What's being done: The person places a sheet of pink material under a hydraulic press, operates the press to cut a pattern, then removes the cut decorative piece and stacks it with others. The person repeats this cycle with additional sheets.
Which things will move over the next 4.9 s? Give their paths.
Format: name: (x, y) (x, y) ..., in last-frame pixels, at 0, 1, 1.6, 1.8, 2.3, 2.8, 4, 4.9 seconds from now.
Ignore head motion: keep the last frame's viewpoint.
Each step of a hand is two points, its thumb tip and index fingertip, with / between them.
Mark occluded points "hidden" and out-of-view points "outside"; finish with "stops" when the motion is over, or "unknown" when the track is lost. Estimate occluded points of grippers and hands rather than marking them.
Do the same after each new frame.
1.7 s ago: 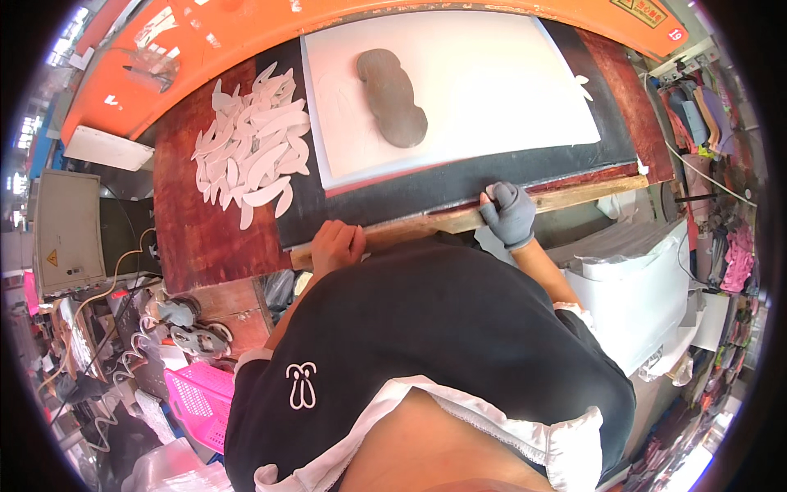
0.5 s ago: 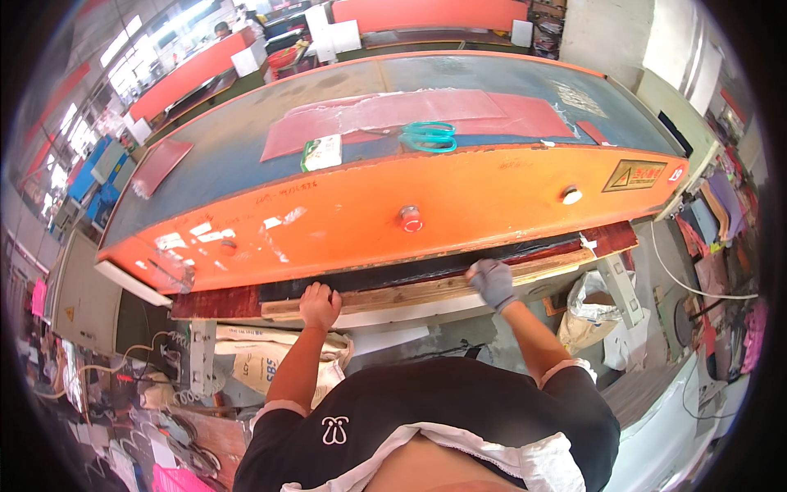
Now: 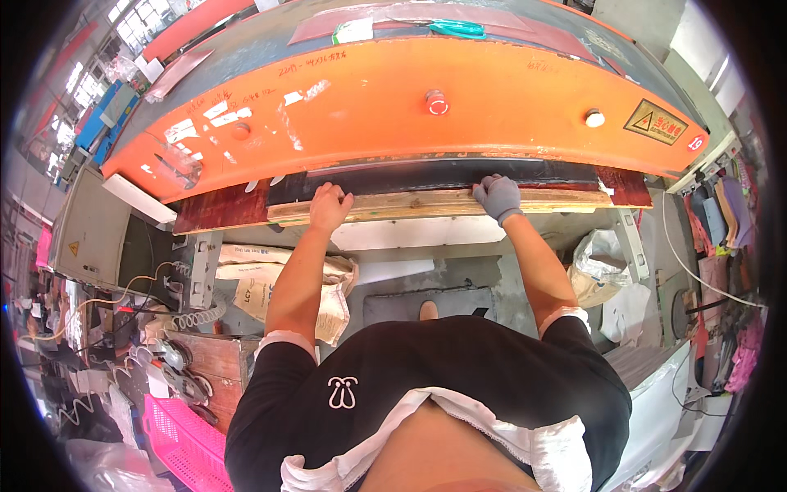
sole-shaped metal cutting die: hidden (405, 241) (401, 193) (399, 173) hidden hidden (436, 248) (440, 192)
sliding wooden press table with black mat: (412, 191) (394, 314) (402, 265) (413, 236) (448, 192) (446, 188) (424, 331) (427, 265)
left hand: (350, 196)/(340, 202) (366, 359)/(353, 357) (358, 302)/(343, 306) (350, 259)/(337, 265) (337, 193)/(328, 200) (396, 213)/(385, 193) (418, 401)/(403, 389) (413, 329)/(396, 315)
right hand: (476, 186)/(486, 192) (402, 282)/(426, 250) (396, 231)/(420, 197) (435, 205)/(454, 175) (592, 132)/(585, 133) (483, 187)/(491, 190) (437, 292)/(453, 265) (482, 220)/(494, 205)

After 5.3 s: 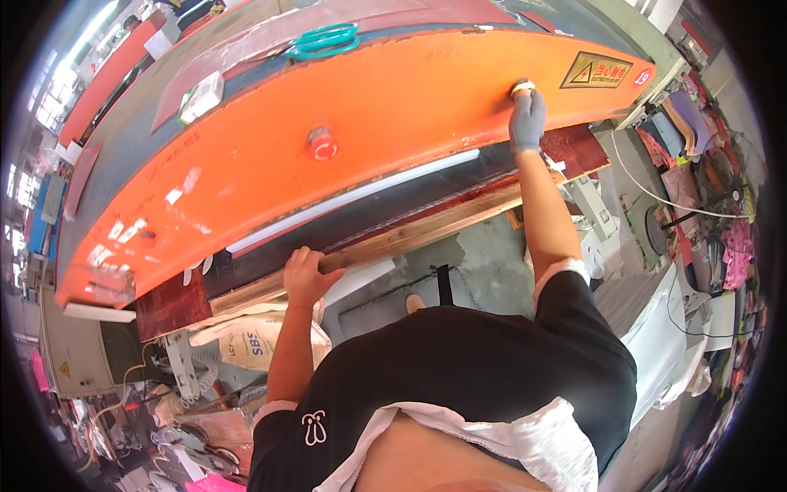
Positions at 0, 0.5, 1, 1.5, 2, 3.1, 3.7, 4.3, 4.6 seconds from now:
sole-shaped metal cutting die: hidden hidden hidden (370, 240) (433, 267) hidden hidden (397, 190) (409, 221)
sliding wooden press table with black mat: (375, 215) (377, 208) (371, 217) (392, 310) (407, 338) (391, 198) (410, 186) (406, 260) (408, 297)
left hand: (340, 270)/(323, 260) (331, 252)/(312, 244) (342, 264)/(320, 254) (393, 382)/(374, 376) (410, 419)/(392, 415) (332, 261)/(313, 251) (332, 240)/(314, 222) (381, 325)/(359, 313) (408, 380)/(386, 373)
right hand: (525, 93)/(517, 97) (413, 209)/(421, 199) (424, 216)/(434, 210) (379, 293)/(394, 254) (436, 314)/(455, 279) (495, 103)/(493, 104) (434, 182)/(444, 180) (458, 240)/(470, 221) (415, 268)/(435, 230)

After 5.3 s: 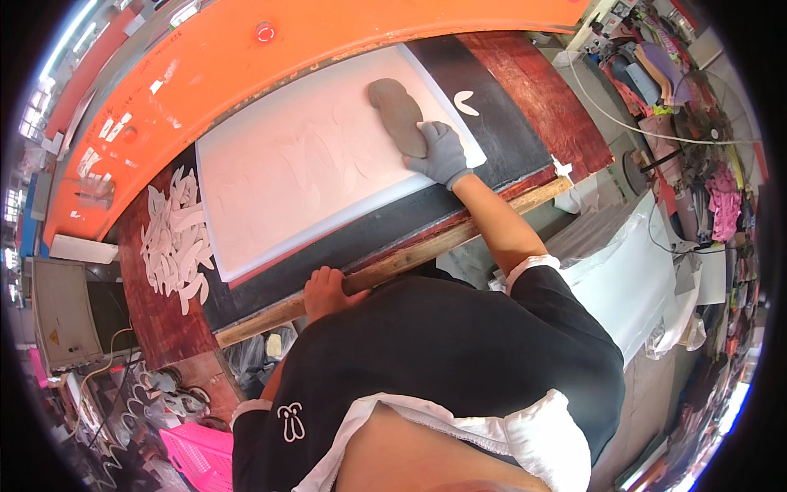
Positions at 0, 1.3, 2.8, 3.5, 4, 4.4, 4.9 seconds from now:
sole-shaped metal cutting die: (398, 117) hidden (388, 56) (487, 63) stops
pink material sheet: (326, 154) (326, 154) (326, 154) (289, 89) (216, 103) (210, 100) (209, 100)
sliding wooden press table with black mat: (357, 203) (368, 116) (328, 178) stops
left hand: (364, 290)/(341, 282) (279, 147)/(263, 137) (218, 184)/(201, 184) (204, 192)/(203, 209) (150, 176)/(151, 194) (163, 171)/(153, 170) (182, 165)/(166, 165)
right hand: (406, 160)/(420, 124) (368, 91)/(377, 90) (403, 78)/(407, 75) (472, 87)/(486, 71) (195, 192)/(172, 166) (178, 177)/(184, 181) (187, 159)/(194, 173)

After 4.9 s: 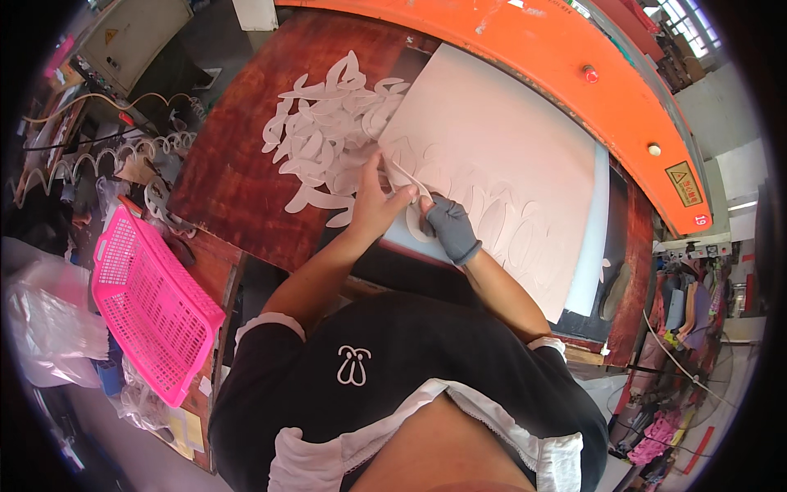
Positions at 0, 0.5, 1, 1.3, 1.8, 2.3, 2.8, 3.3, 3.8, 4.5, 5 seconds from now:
pink material sheet: (492, 172) (496, 171) (504, 168) (512, 170) (504, 165) (510, 166) (510, 167) (513, 167) (518, 166) stops
pink leaf-shaped cutout: hidden hidden hidden hidden hidden hidden (423, 159) (403, 146) (379, 158) hidden hidden
pink curved cutout: hidden hidden hidden hidden hidden hidden hidden hidden hidden (438, 113) (392, 144)
left hand: (409, 188)/(380, 152) (390, 188)/(385, 174) (425, 215)/(419, 201) (418, 210)/(416, 208) (412, 156)/(390, 127) (436, 159)/(420, 139) (428, 167)/(426, 163) (405, 160)/(409, 160) (387, 174)/(382, 162) (427, 123)/(425, 130) (408, 165)/(396, 152)
right hand: (426, 198)/(417, 213) (458, 186)/(435, 189) (471, 182)/(447, 182) (491, 184)/(469, 185) (455, 198)/(441, 199) (421, 198)/(427, 185) (458, 179)/(445, 178) (477, 177)/(461, 175) (511, 177)/(490, 174) (515, 181)/(494, 176) (534, 175)/(516, 169)

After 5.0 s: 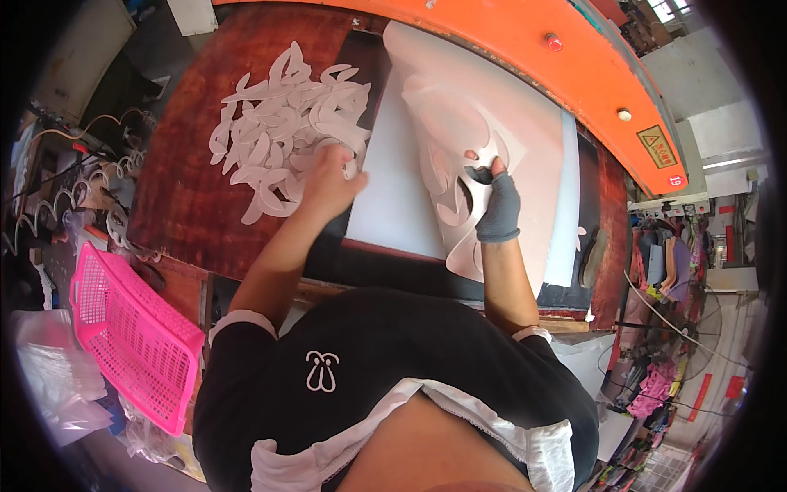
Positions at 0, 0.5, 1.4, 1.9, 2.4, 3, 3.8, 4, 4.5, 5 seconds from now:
pink material sheet: (482, 148) (488, 147) (489, 148) (480, 140) (490, 142) (489, 141) (507, 144) (499, 137) (499, 142) (472, 159)
pink leaf-shaped cutout: hidden (370, 140) (410, 118) hidden hidden hidden hidden hidden hidden hidden
pink leaf-shaped cutout: hidden hidden hidden hidden hidden hidden hidden hidden (436, 186) (427, 203)
left hand: (358, 165)/(344, 153) (382, 161)/(370, 148) (425, 118)/(415, 118) (423, 145)/(421, 155) (358, 170)/(346, 136) (425, 199)/(415, 177) (313, 156)/(305, 141) (363, 155)/(348, 128) (446, 166)/(445, 163) (456, 167)/(449, 172)
right hand: (498, 161)/(478, 156) (516, 164)/(493, 159) (480, 197)/(470, 190) (473, 182)/(456, 186) (511, 175)/(499, 189) (505, 170)/(486, 172) (542, 171)/(525, 172) (533, 171)/(516, 171) (535, 186)/(518, 184) (443, 220)/(453, 195)

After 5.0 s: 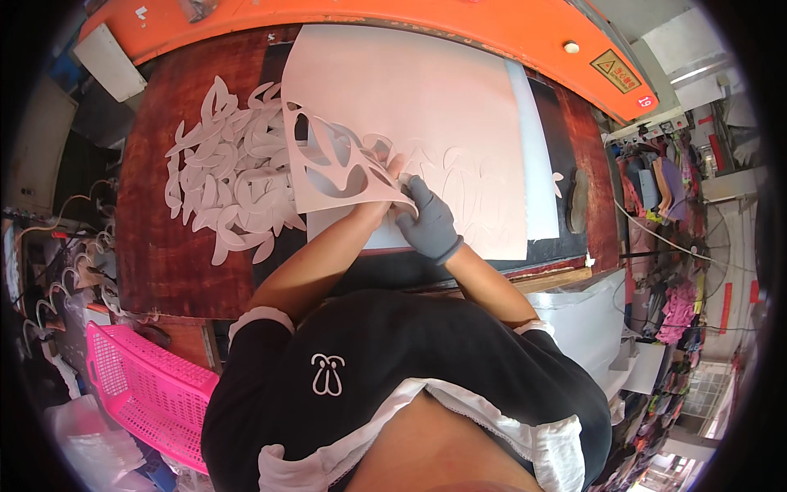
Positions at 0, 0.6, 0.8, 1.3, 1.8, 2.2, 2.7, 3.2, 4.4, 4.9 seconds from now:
pink material sheet: (412, 138) (432, 125) (436, 124) (440, 121) (446, 114) (454, 108) (455, 102) (450, 134) (440, 109) (433, 107)
pink leaf-shaped cutout: (380, 196) (375, 218) (362, 229) (372, 174) (366, 181) hidden hidden hidden hidden hidden
pink leaf-shaped cutout: hidden (386, 175) (373, 173) (370, 151) (368, 130) (295, 145) hidden hidden hidden hidden
pink curved cutout: hidden hidden hidden hidden hidden hidden hidden hidden (377, 170) (395, 182)
left hand: (398, 151)/(395, 157) (382, 171)/(391, 174) (375, 194)/(378, 185) (391, 137)/(390, 131) (391, 139)/(381, 137) (314, 163)/(301, 159) (302, 167)/(285, 146) (398, 150)/(392, 149) (370, 190)/(360, 192) (406, 144)/(411, 155)
right hand: (398, 209)/(402, 181) (429, 171)/(412, 166) (447, 159)/(427, 155) (445, 165)/(426, 160) (475, 150)/(453, 143) (489, 133)/(472, 126) (494, 131)/(470, 123) (434, 215)/(431, 199) (497, 134)/(475, 142) (463, 161)/(458, 183)

